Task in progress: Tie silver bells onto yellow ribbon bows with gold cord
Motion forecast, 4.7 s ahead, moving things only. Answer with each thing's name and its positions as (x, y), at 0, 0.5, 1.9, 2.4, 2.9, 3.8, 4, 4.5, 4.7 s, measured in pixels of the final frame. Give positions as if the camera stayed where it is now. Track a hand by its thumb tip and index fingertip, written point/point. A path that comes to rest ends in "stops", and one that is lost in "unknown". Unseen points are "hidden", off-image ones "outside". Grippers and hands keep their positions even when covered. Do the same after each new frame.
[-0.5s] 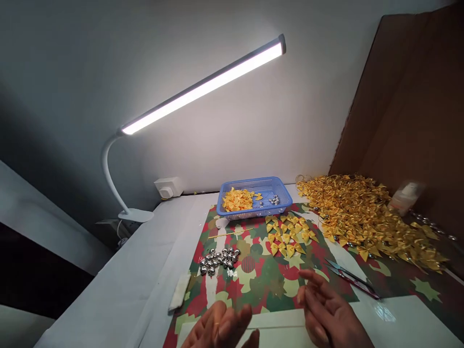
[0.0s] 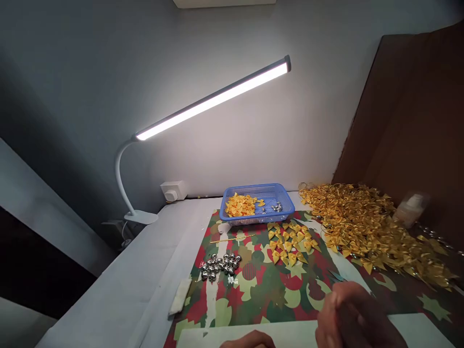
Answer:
gold cord: (277, 306) (280, 278) hidden hidden (298, 307) hidden hidden (273, 301) (270, 299)
yellow ribbon bow: hidden hidden (274, 255) (276, 256) (276, 276) (290, 310) (290, 309) (273, 298) (272, 297)

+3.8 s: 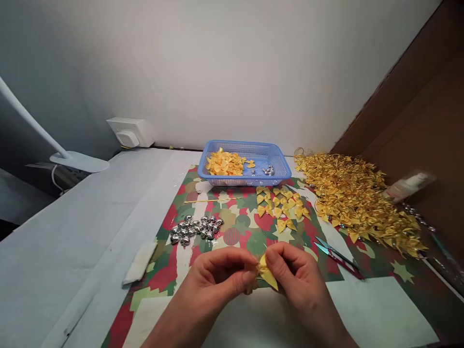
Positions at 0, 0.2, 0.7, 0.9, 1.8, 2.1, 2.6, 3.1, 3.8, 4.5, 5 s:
gold cord: hidden hidden (257, 280) (254, 280) (257, 286) (256, 287) (258, 288) (256, 289) (256, 289) (250, 292) (257, 313)
yellow ribbon bow: (265, 271) (264, 270) (248, 260) (247, 259) (257, 265) (258, 267) (259, 268) (258, 267) (260, 269) (258, 259) (253, 261)
left hand: (258, 270)/(257, 267) (256, 268)/(256, 267) (248, 261)/(246, 255) (246, 265)/(244, 256) (249, 265)/(252, 264) (250, 264)/(254, 265) (250, 265)/(254, 266) (250, 268)/(254, 269) (252, 269)/(257, 272) (247, 267)/(260, 262) (243, 263)/(252, 264)
right hand: (267, 249)/(265, 275) (271, 246)/(265, 269) (264, 270)/(257, 277) (259, 266)/(248, 267) (266, 267)/(250, 274) (266, 269)/(249, 274) (263, 269)/(250, 276) (262, 272)/(249, 280) (261, 272)/(249, 283) (269, 271)/(251, 273) unknown

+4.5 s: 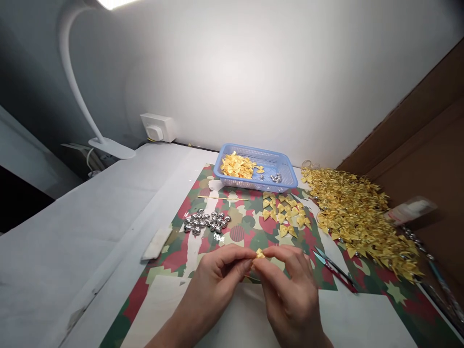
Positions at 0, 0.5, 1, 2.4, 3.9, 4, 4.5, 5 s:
gold cord: (254, 278) (260, 296) (267, 318) (267, 283) hidden hidden (307, 289) (325, 293)
yellow ribbon bow: (260, 255) (256, 258) (255, 271) (262, 264) (262, 264) (262, 264) (288, 275) (313, 300)
silver bell: hidden hidden hidden (259, 274) hidden hidden (254, 276) (307, 297)
left hand: (252, 258)/(264, 256) (248, 255)/(255, 258) (247, 267)/(259, 275) (263, 270)/(256, 269) (249, 287)/(270, 282) (253, 288)/(272, 288) (250, 277)/(259, 273) (248, 275)/(258, 269)

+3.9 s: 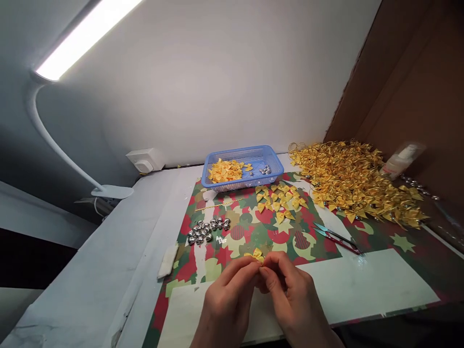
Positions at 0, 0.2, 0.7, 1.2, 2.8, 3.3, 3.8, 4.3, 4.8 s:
gold cord: hidden hidden (275, 267) (291, 267) (285, 266) (271, 271) (261, 274) (261, 275) hidden
yellow ribbon bow: (255, 255) (255, 255) (258, 260) (280, 275) (252, 261) (251, 266) (253, 269) (255, 269) (255, 273)
silver bell: hidden hidden (254, 268) (275, 274) (256, 270) (249, 279) (255, 280) stops
left hand: (249, 278)/(265, 269) (252, 278)/(267, 274) (252, 270)/(257, 264) (252, 268)/(259, 261) (256, 265)/(255, 268) (252, 271)/(251, 268) (256, 272)/(250, 276) (254, 274)/(253, 276) (247, 280)/(253, 277)
right hand: (265, 267)/(260, 274) (267, 266)/(261, 277) (323, 248)/(311, 259) (327, 259)/(314, 275) (371, 242)/(356, 248) unknown

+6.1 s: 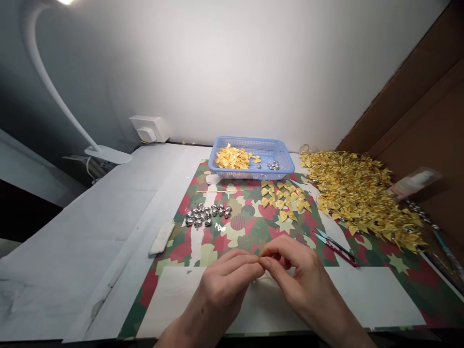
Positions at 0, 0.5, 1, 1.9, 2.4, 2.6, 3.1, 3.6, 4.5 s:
gold cord: (264, 275) (279, 260) (281, 258) hidden hidden hidden (269, 283) (265, 284) (282, 267)
yellow ribbon bow: (263, 261) (263, 260) (269, 280) (270, 291) (265, 289) (263, 287) (262, 291) (262, 292) (263, 300)
silver bell: (255, 280) (253, 277) (267, 290) (270, 298) (263, 295) (263, 294) (262, 299) (259, 303) (255, 305)
left hand: (253, 269)/(275, 274) (249, 259)/(262, 271) (265, 277)/(266, 277) (275, 305)/(274, 287) (268, 298)/(270, 295) (265, 296)/(273, 288) (267, 305)/(270, 290) (262, 292)/(263, 277) (270, 313)/(266, 296)
right hand: (269, 254)/(266, 266) (316, 225)/(311, 233) (310, 240)/(305, 241) (277, 273)/(281, 304) (271, 281)/(278, 308) (271, 283)/(279, 309) (269, 285)/(279, 311) (266, 284)/(272, 312) (310, 237)/(309, 221)

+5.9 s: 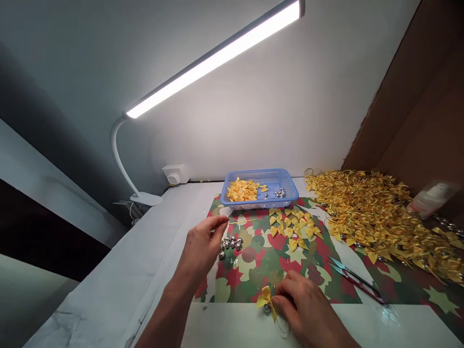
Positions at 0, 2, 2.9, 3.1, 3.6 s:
gold cord: (283, 327) (276, 308) hidden hidden hidden
yellow ribbon bow: (267, 300) (270, 294) (261, 301) (260, 303) (256, 306)
thin gold twist tie: (232, 219) hidden (255, 309) (254, 311) (251, 311)
right hand: (280, 295)/(277, 307) (278, 272)/(265, 262) (274, 299)/(253, 280) (274, 300)/(252, 282) (267, 301)/(249, 287)

